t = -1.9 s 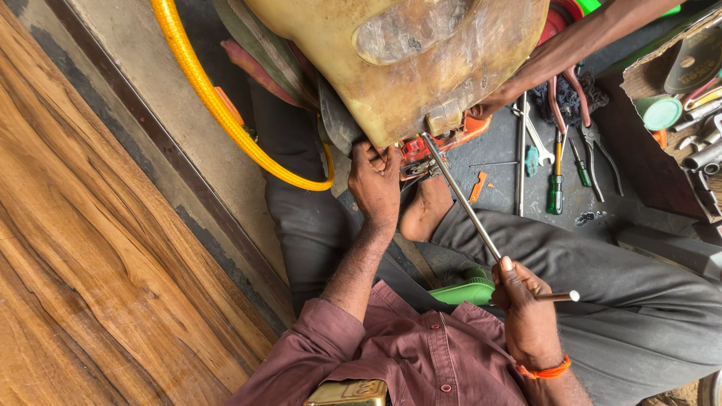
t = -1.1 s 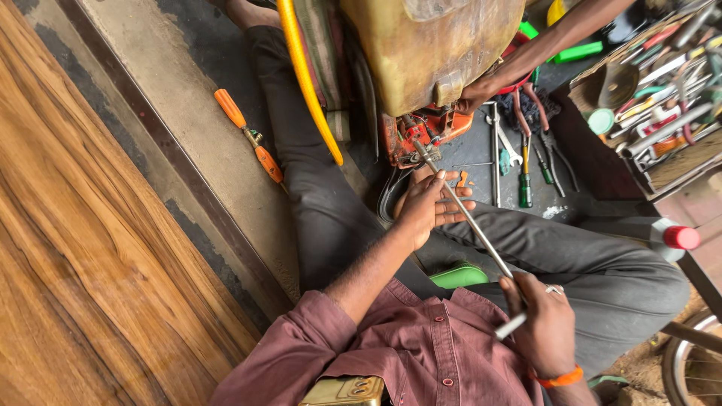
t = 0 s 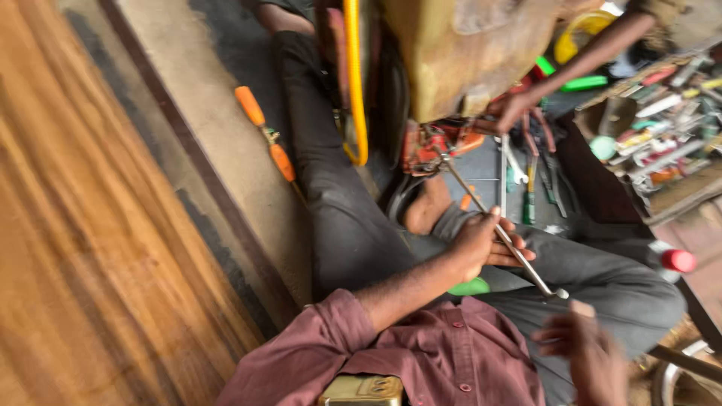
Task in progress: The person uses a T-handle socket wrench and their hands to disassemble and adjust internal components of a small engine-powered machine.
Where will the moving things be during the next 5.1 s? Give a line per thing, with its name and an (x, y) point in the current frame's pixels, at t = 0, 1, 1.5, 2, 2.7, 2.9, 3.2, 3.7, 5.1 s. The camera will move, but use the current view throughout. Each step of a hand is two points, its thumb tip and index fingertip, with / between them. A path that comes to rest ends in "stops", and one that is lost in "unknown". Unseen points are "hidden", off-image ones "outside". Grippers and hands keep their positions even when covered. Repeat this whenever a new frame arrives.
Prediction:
steel T-handle socket wrench: (496, 228) (491, 218) (509, 219) (515, 217) (508, 224) (509, 222) (501, 227) (503, 222) (505, 218)
left hand: (491, 201)/(506, 223) (495, 199)/(503, 217) (506, 193)/(515, 212) (501, 180)/(514, 201) (457, 137)/(472, 151) (459, 133)/(468, 149) (463, 133)/(468, 150) (462, 134)/(468, 150) (459, 130)/(465, 142)
right hand: (566, 296)/(558, 290) (561, 289)/(542, 291) (581, 285)/(586, 282) (574, 291)/(584, 281) (565, 291)/(571, 288) (577, 283)/(553, 289) (538, 285)/(558, 287) (546, 283)/(569, 280) (554, 265)/(575, 263)

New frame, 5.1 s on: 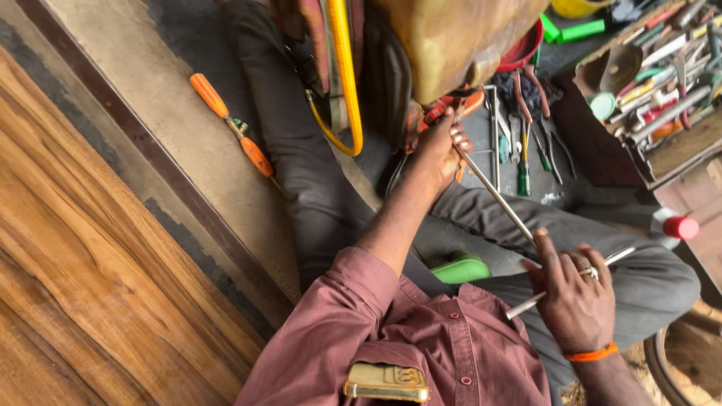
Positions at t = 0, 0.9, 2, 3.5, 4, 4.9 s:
steel T-handle socket wrench: (505, 206) (513, 206) (501, 209) (494, 206) (487, 203) (483, 197)
left hand: (451, 109)/(458, 122) (458, 109)/(464, 119) (456, 110)/(459, 118) (421, 106)/(440, 122) (419, 100)/(435, 119) (420, 100)/(434, 115)
right hand: (563, 261)/(583, 256) (578, 253)/(563, 253) (552, 260)/(552, 253) (545, 247)/(528, 243) (585, 254)/(605, 247) (521, 247)/(519, 259)

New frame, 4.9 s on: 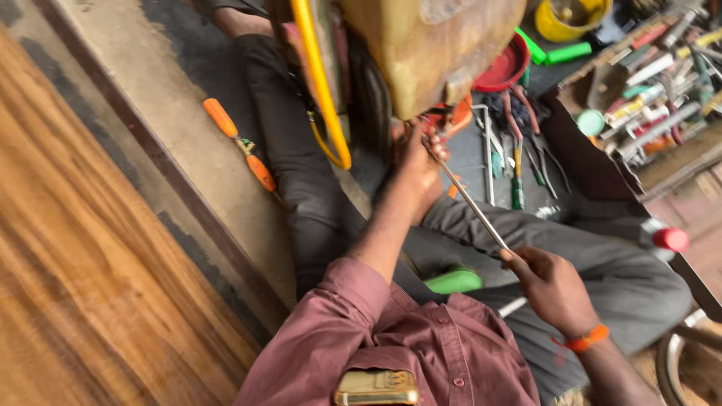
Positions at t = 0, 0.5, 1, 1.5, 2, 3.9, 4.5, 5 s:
steel T-handle socket wrench: (476, 210) (472, 216) (474, 217) (468, 213) (467, 208) (493, 150) stops
engine-powered sprayer with yellowish tank and orange base: (429, 62) (429, 62) (429, 62) (429, 62) (429, 62) (420, 45) (402, 26) (413, 40)
left hand: (412, 120)/(425, 134) (414, 119)/(432, 134) (411, 122)/(429, 134) (408, 121)/(430, 137) (402, 125)/(424, 132) outside outside (417, 20)/(390, 10)
right hand: (510, 256)/(510, 268) (492, 306)/(510, 247) (506, 264)/(507, 274) (508, 263)/(503, 280) (502, 262)/(497, 279) (435, 159)/(439, 145) (386, 114)/(399, 105) (402, 101)/(405, 107)

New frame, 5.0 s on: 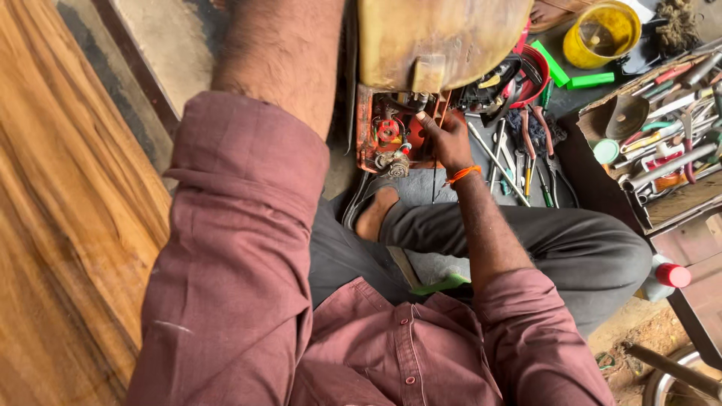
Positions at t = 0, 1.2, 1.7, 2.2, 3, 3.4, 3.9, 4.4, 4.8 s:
engine-powered sprayer with yellowish tank and orange base: (440, 62) (426, 48) (444, 46) (432, 60) (430, 56) (424, 55) (431, 55) (426, 49) (427, 49)
left hand: (445, 46)/(421, 34) (423, 38)/(405, 34) unknown
right hand: (423, 116)/(426, 122) (407, 82)/(405, 89) (416, 90)/(415, 90) (410, 84)/(410, 78) (410, 76)/(411, 73) (419, 70)/(420, 67) (422, 75)/(428, 71) (411, 76)/(405, 79) (408, 72)/(401, 79)

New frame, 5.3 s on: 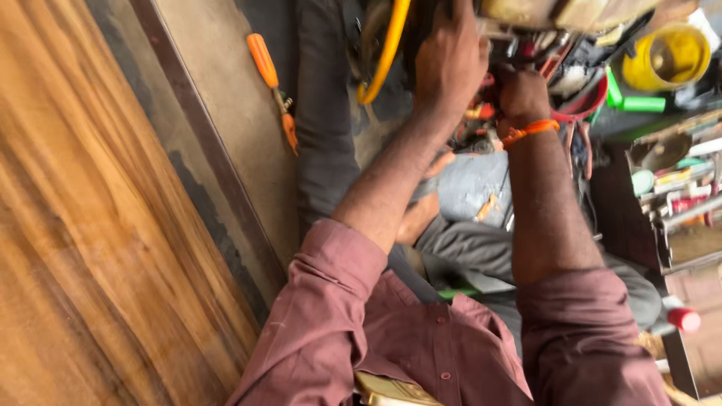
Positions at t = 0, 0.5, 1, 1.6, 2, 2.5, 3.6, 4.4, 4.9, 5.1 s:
engine-powered sprayer with yellowish tank and orange base: (536, 36) (529, 49) (537, 47) (542, 59) (519, 58) (501, 63) (492, 64) (497, 63) (494, 57) (496, 63)
left hand: (476, 49)/outside (475, 43)/outside (478, 67)/outside (461, 160)/(441, 129) (478, 164)/(446, 138) (461, 167)/(432, 136) (458, 163)/(420, 132) (460, 161)/(424, 132) (462, 151)/(421, 130) (463, 155)/(424, 128)
right hand: (494, 71)/(486, 75) (490, 81)/(479, 71) (489, 104)/(478, 113) (494, 138)/(486, 116) (521, 145)/(509, 135) (462, 139)/(452, 124) (447, 142)/(437, 129) (449, 142)/(438, 132) (447, 138)/(442, 124) (436, 132)/(444, 124)

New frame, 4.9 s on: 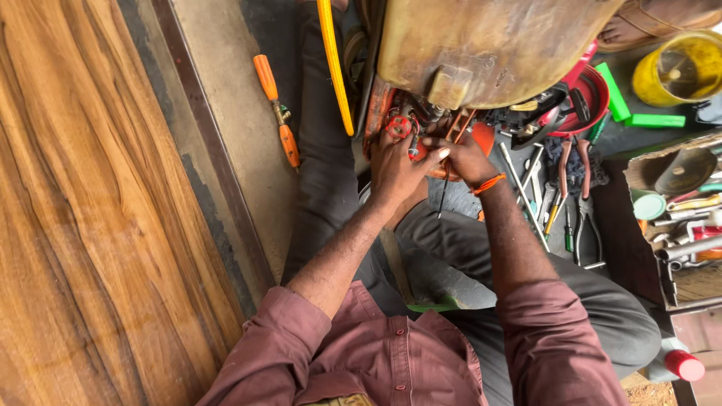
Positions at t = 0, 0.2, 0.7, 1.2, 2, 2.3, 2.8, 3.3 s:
engine-powered sprayer with yellowish tank and orange base: (476, 73) (478, 79) (493, 67) (514, 52) (490, 65) (479, 74) (482, 76) (483, 82)
left hand: (444, 159)/(411, 139) (444, 162)/(412, 137) (431, 154)/(410, 130) (460, 110)/(455, 112) (447, 93)/(442, 89) (456, 92)/(454, 92) (462, 76)/(449, 76) (465, 72)/(447, 78)
right hand: (435, 147)/(433, 135) (426, 142)/(434, 135) (449, 120)/(455, 113) (470, 112)/(469, 100) (469, 112)/(458, 109) (481, 108)/(471, 110) (474, 124)/(471, 126) (482, 150)/(491, 144)

